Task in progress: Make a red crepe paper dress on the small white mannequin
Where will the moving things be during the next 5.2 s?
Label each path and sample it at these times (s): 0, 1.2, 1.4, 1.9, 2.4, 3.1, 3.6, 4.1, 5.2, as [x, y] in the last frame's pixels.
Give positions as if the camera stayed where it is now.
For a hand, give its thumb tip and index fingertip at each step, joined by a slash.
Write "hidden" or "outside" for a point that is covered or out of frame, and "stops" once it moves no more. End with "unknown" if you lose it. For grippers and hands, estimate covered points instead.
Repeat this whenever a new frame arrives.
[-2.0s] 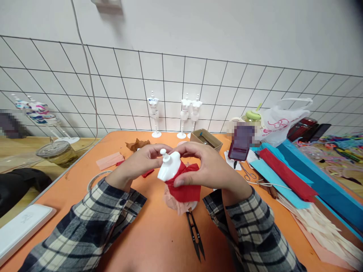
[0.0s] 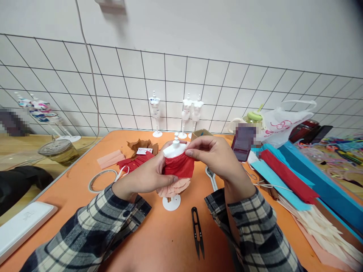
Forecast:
small white mannequin with paper dress: [175, 169] [177, 165] [177, 164] [172, 161] [171, 165] [177, 166] [178, 176] [183, 180] [173, 179]
left hand: [183, 178]/[186, 150] [177, 167]/[179, 145] [169, 174]/[174, 141] [178, 164]/[173, 127] [176, 159]/[174, 133] [183, 165]/[179, 136] [176, 179]/[186, 167] [180, 182]/[184, 179] [119, 165]/[113, 171]
right hand: [184, 152]/[187, 152] [186, 152]/[179, 138] [186, 149]/[182, 136] [180, 149]/[178, 135] [174, 154]/[175, 142] [186, 161]/[182, 133] [191, 182]/[188, 162] [188, 188]/[185, 173] [188, 184]/[188, 167]

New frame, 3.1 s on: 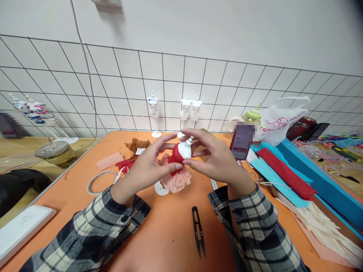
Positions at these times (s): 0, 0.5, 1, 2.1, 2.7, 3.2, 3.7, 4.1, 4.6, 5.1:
small white mannequin with paper dress: [176, 166] [177, 176] [182, 179] [172, 179] stops
white tape roll: [102, 183] [102, 183] [102, 183] [105, 184] [82, 156] [135, 177] [167, 219] [171, 232] [171, 221] [163, 200]
long red crepe paper scrap: [126, 163] [126, 163] [126, 163] [126, 163] [111, 167] [120, 174] [163, 191] [173, 155] [154, 161] [161, 158]
left hand: [182, 165]/[178, 136] [176, 179]/[186, 167] [179, 182]/[184, 178] [118, 166]/[111, 172] [89, 153]/[90, 156] [143, 193]/[147, 182] [160, 242]/[168, 243] [160, 260]/[175, 256] [163, 248]/[176, 241] [163, 221]/[166, 207]
right hand: [185, 161]/[180, 132] [190, 182]/[187, 162] [187, 188]/[185, 172] [187, 184]/[188, 167] [188, 187]/[184, 171] [184, 192]/[180, 171] [184, 185]/[172, 182] [182, 145]/[179, 134] [162, 153]/[152, 153] [183, 209]/[178, 186]

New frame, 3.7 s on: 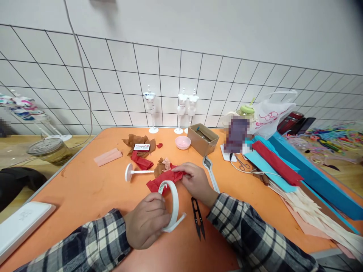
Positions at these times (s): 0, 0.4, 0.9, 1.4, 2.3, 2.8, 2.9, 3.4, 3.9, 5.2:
white tape roll: [168, 206] [173, 218] [174, 210] [164, 190] [166, 189] [168, 198] [169, 199] [165, 194] [167, 194] hidden
long red crepe paper scrap: [164, 180] [172, 148] [153, 155] [160, 151] stops
short piece of double-sided tape: hidden hidden hidden hidden hidden hidden hidden hidden [185, 196] [204, 162]
left hand: [163, 227]/[170, 228] [164, 242]/[177, 238] [165, 232]/[178, 226] [165, 208]/[167, 195] [169, 209]/[171, 192] [171, 218]/[174, 208] [172, 222]/[175, 209] [167, 205]/[174, 202] [175, 210]/[180, 204] unknown
right hand: [183, 176]/[172, 173] [180, 139]/[177, 128] [161, 147]/[151, 147] [184, 196]/[178, 176] [183, 207]/[182, 201] [197, 212]/[198, 196] [198, 213]/[199, 198] [184, 211]/[186, 210] [188, 198]/[192, 200] [206, 168]/[205, 158]

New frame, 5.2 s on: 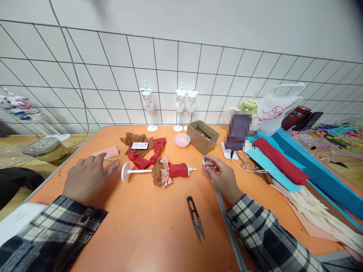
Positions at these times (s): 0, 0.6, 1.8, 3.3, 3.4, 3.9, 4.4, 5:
short piece of double-sided tape: [204, 161] [182, 197] [180, 199] [180, 192] [179, 192] [180, 192] [179, 192] [178, 199]
right hand: [205, 167]/[205, 156] [186, 202]/[182, 203] [183, 197]/[183, 198] [183, 198]/[180, 199] [183, 200]/[178, 198] [182, 203]/[176, 202] [183, 198]/[177, 198] [182, 202]/[178, 202]

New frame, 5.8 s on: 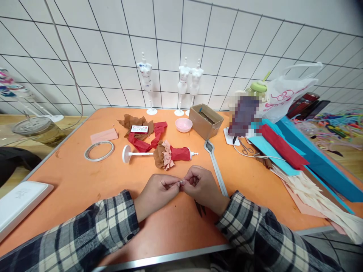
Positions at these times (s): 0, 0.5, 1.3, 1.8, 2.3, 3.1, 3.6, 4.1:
short piece of double-sided tape: [181, 182] [181, 174] [182, 173] [180, 178] [184, 176] [178, 169] [179, 172] [178, 173]
white tape backing strip: hidden hidden hidden hidden hidden [190, 166] [218, 130] [213, 118]
left hand: [178, 185]/[179, 196] [181, 179]/[183, 186] [179, 181]/[185, 185] [179, 184]/[182, 192] [178, 182]/[184, 186] [173, 169]/[172, 173] [173, 172]/[174, 177] [173, 173]/[173, 178]
right hand: [184, 183]/[187, 185] [184, 178]/[180, 178] [185, 181]/[179, 181] [184, 183]/[185, 186] [188, 175]/[190, 177] [199, 165]/[200, 166] [226, 134]/[224, 137] [216, 119]/[215, 118]

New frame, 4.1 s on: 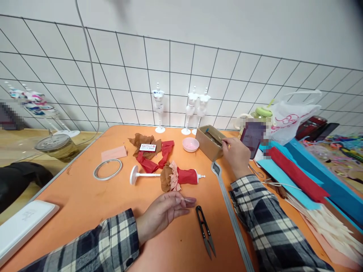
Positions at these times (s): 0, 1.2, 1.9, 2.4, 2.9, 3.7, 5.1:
small white mannequin with paper dress: [178, 177] [178, 177] [178, 177] [178, 177] [183, 178] [183, 182] [186, 183]
long red crepe paper scrap: [166, 152] [166, 152] [166, 152] [166, 152] [183, 161] [188, 165] [149, 160]
short piece of double-sided tape: [188, 201] [186, 196] [188, 200] [207, 201] hidden hidden hidden
left hand: [182, 200]/[182, 206] [178, 196]/[179, 200] [182, 201]/[184, 205] [184, 210]/[192, 213] [190, 171]/[182, 165] [188, 169]/[190, 159] [147, 161]/[148, 152]
right hand: [225, 141]/[223, 139] [213, 162]/[211, 154] [197, 200]/[192, 203] [207, 201]/[207, 206] [192, 188]/[202, 158] [200, 168]/[213, 148] [206, 172]/[210, 147]

